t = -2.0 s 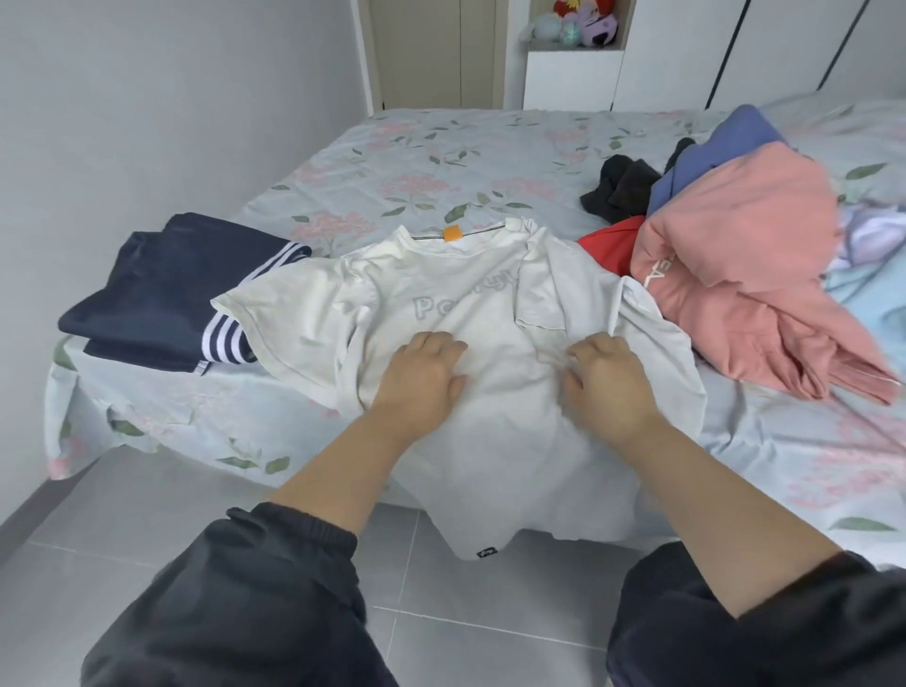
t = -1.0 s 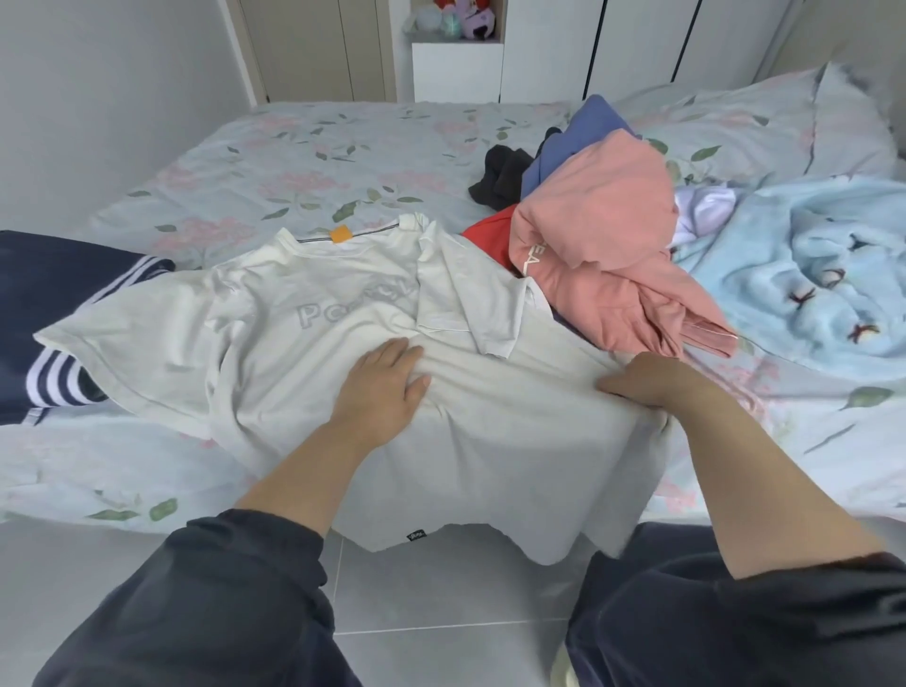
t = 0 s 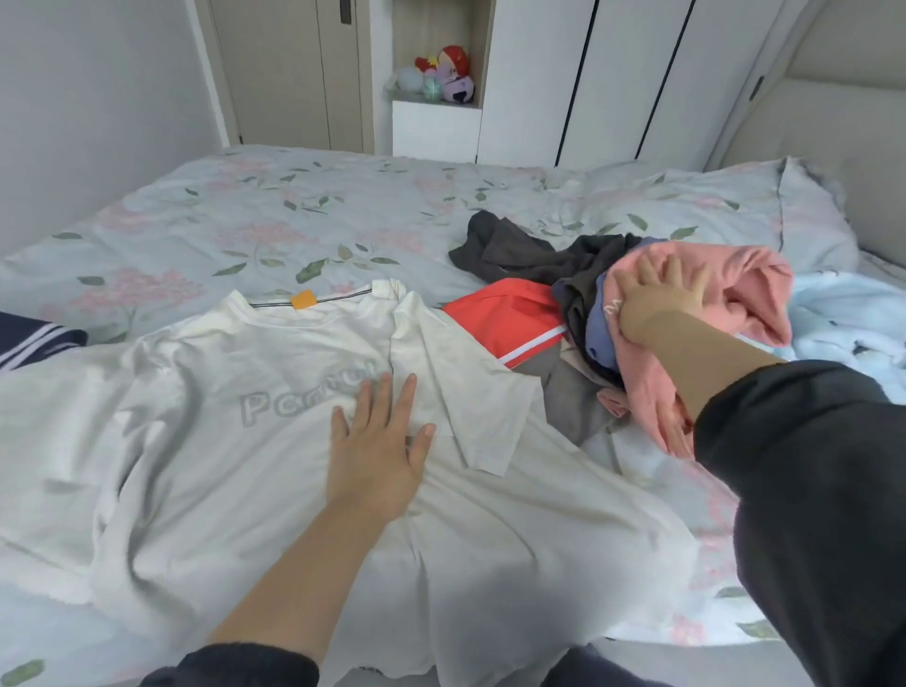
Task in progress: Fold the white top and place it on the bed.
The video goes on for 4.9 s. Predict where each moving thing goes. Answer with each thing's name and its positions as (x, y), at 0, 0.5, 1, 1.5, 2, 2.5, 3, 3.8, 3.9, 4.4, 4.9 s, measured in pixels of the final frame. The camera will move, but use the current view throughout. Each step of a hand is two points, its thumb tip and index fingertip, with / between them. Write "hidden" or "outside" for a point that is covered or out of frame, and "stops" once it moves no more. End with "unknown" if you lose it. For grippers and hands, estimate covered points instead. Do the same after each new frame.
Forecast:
pink sweatshirt: (694, 326) (635, 353) stops
left hand: (422, 423)/(405, 371) (388, 415)/(377, 377) (394, 416)/(384, 378) (405, 440)/(398, 392) (294, 404)/(299, 377) (375, 369)/(344, 345) (318, 343)/(336, 347) (319, 390)/(314, 323) (339, 407)/(361, 354) (355, 401)/(362, 380) (355, 412)/(358, 381)
right hand: (620, 305)/(619, 271) (446, 454)/(442, 391) (579, 277)/(587, 267) (557, 301)/(579, 294) (448, 359)/(452, 370) (475, 399)/(468, 411) (534, 383)/(527, 378) (521, 395)/(523, 348) (490, 404)/(467, 363) (465, 431)/(449, 422) (457, 417)/(478, 441)

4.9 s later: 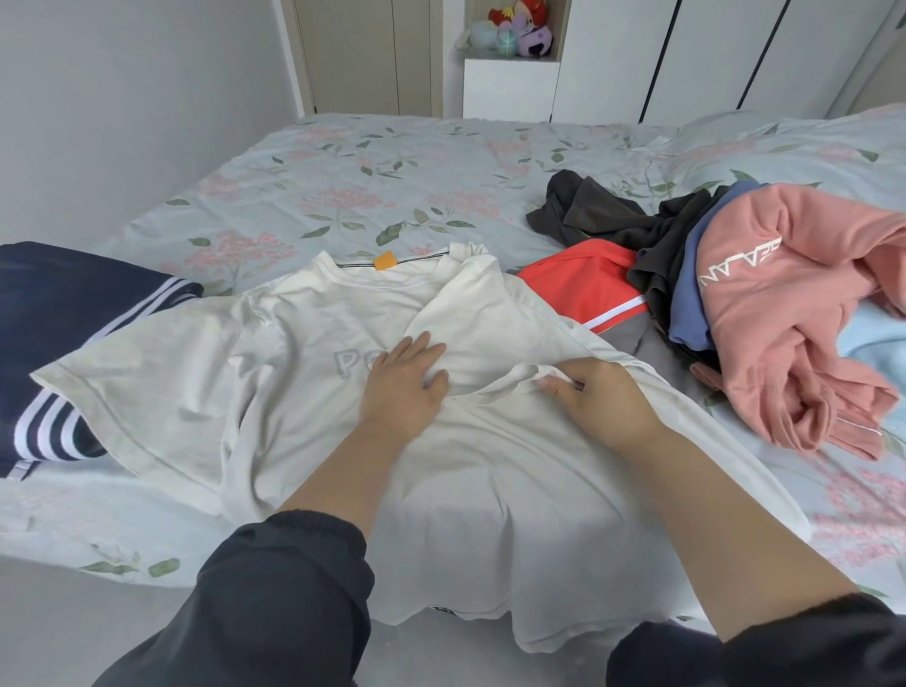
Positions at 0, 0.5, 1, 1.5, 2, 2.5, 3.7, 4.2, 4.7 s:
white T-shirt: (439, 428) (439, 429) (439, 433) (424, 441) (422, 448) (441, 441) (445, 436) (435, 436) (443, 437)
left hand: (439, 368)/(441, 339) (436, 366)/(439, 339) (413, 369)/(409, 325) (328, 419)/(332, 404) (118, 456)/(125, 463) (126, 353)/(109, 364) (234, 440)/(233, 430) (305, 437)/(312, 426) (362, 442)/(368, 433)
right hand: (543, 378)/(564, 403) (515, 424)/(538, 431) (504, 389)/(514, 343) (412, 435)/(433, 379) (344, 448)/(363, 387) (376, 416)/(383, 366) (409, 368)/(404, 364) (428, 314)/(419, 319) (426, 343)/(450, 365)

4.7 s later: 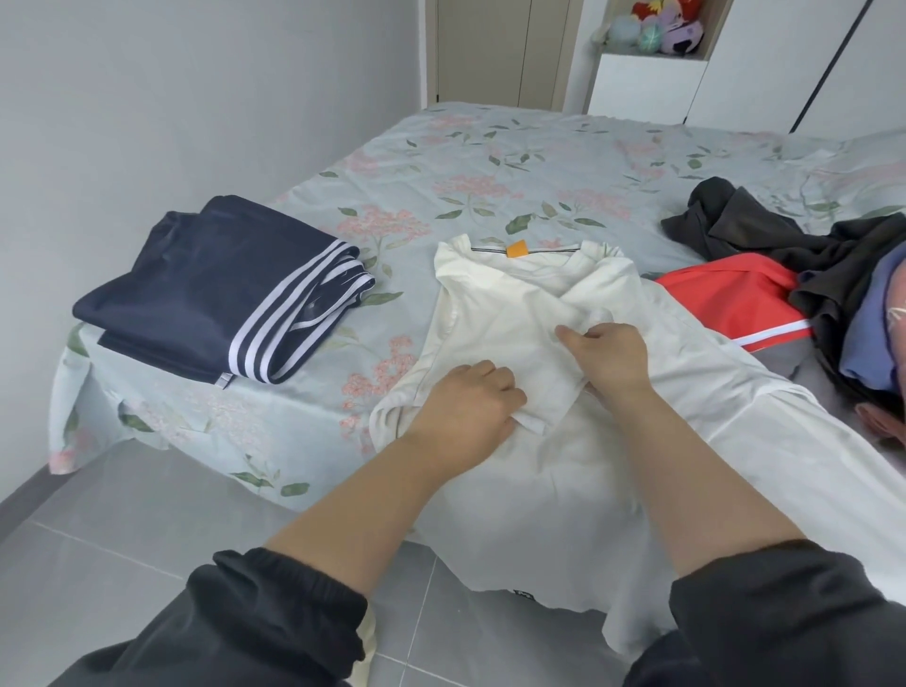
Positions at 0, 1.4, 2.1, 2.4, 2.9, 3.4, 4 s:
white T-shirt: (573, 425) (562, 424) (565, 425) (573, 427) (583, 427) (559, 405) (552, 386)
left hand: (499, 414)/(504, 406) (351, 410)/(365, 402) (482, 381)/(455, 341) (479, 374)/(457, 337) (528, 377)/(515, 339) (512, 303)/(500, 276) (454, 260)/(441, 254)
right hand: (563, 332)/(588, 358) (517, 370)/(522, 342) (530, 365)/(532, 324) (629, 356)/(642, 330) (642, 378)/(645, 345) (594, 299)/(602, 275) (602, 270)/(608, 268)

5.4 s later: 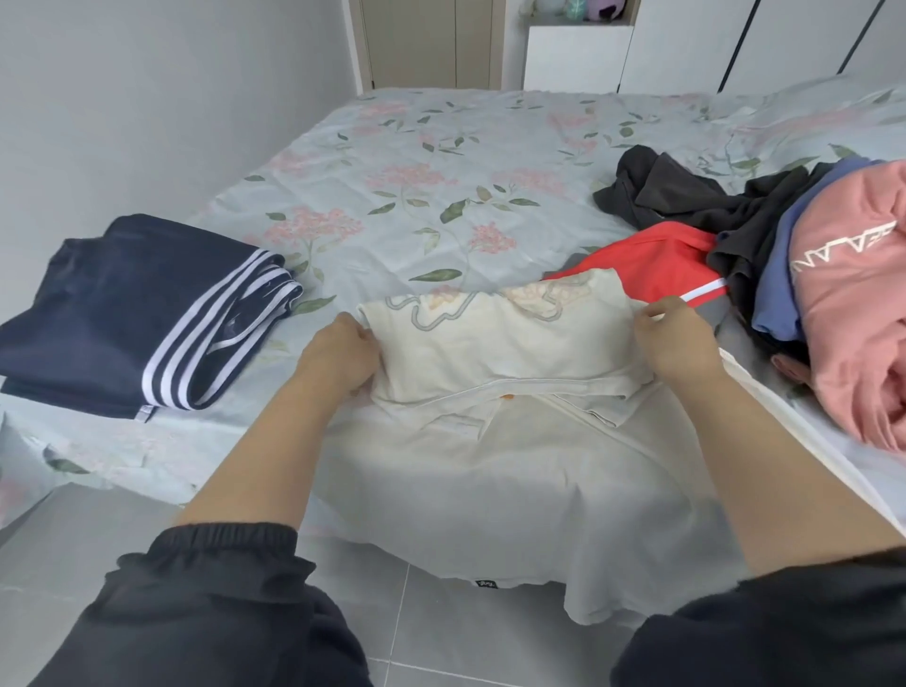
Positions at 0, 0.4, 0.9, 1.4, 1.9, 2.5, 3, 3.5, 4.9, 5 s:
white T-shirt: (531, 432) (529, 432) (522, 434) (525, 430) (517, 421) (520, 427) (532, 440) (574, 432) (559, 387) (558, 398)
left hand: (363, 336)/(361, 339) (390, 334)/(393, 341) (401, 368)/(400, 384) (374, 311)/(359, 305) (448, 319)/(451, 290) (459, 334)/(450, 299) (428, 342)/(423, 301) (384, 255)/(372, 243) (376, 212)/(397, 197) (366, 229)/(389, 207)
right hand: (645, 318)/(643, 314) (619, 313)/(619, 330) (647, 340)/(643, 350) (619, 285)/(631, 267) (509, 315)/(504, 280) (525, 314)/(530, 281) (562, 310)/(553, 291) (653, 210)/(661, 176) (683, 193)/(672, 181) (706, 210)/(688, 197)

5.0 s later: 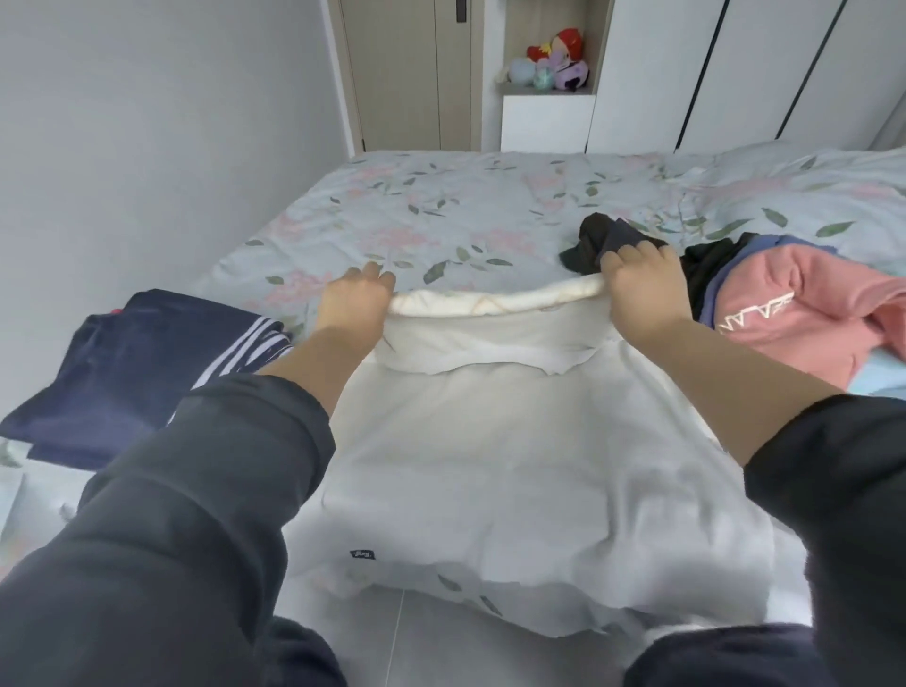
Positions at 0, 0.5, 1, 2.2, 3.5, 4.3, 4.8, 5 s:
white T-shirt: (524, 446) (514, 466) (505, 463) (500, 458) (511, 455) (493, 420) (500, 452) (502, 460)
left hand: (356, 305)/(375, 284) (356, 450)/(370, 437) (361, 410)/(373, 398) (342, 373)/(319, 359) (412, 389)/(411, 367) (355, 376)/(366, 364) (388, 471)/(382, 481) (431, 464)/(404, 493)
right hand: (636, 286)/(622, 275) (645, 460)/(625, 440) (640, 412)/(634, 396) (621, 363)/(642, 343) (568, 395)/(570, 366) (627, 354)/(626, 340) (632, 471)/(632, 460) (640, 470)/(625, 484)

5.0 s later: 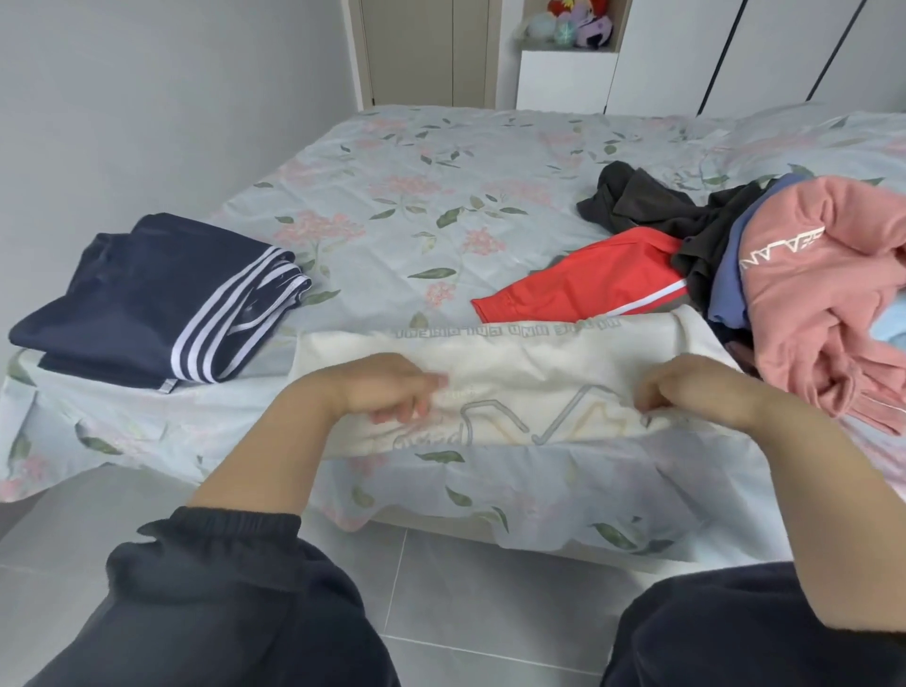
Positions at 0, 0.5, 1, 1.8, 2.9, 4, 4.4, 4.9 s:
white T-shirt: (517, 385) (510, 391) (505, 393) (512, 391) (509, 353) stops
left hand: (446, 384)/(417, 413) (459, 331)/(452, 333) (472, 331)/(468, 335) (408, 382)/(412, 356) (349, 357)/(361, 352) (375, 296)/(371, 256) (445, 332)/(438, 306) (318, 337)/(284, 329)
right hand: (656, 401)/(640, 413) (683, 311)/(695, 321) (720, 323)/(738, 324) (628, 359)/(598, 341) (649, 366)/(634, 377) (689, 327)/(705, 313) (574, 337)/(585, 308) (487, 307)/(494, 291)

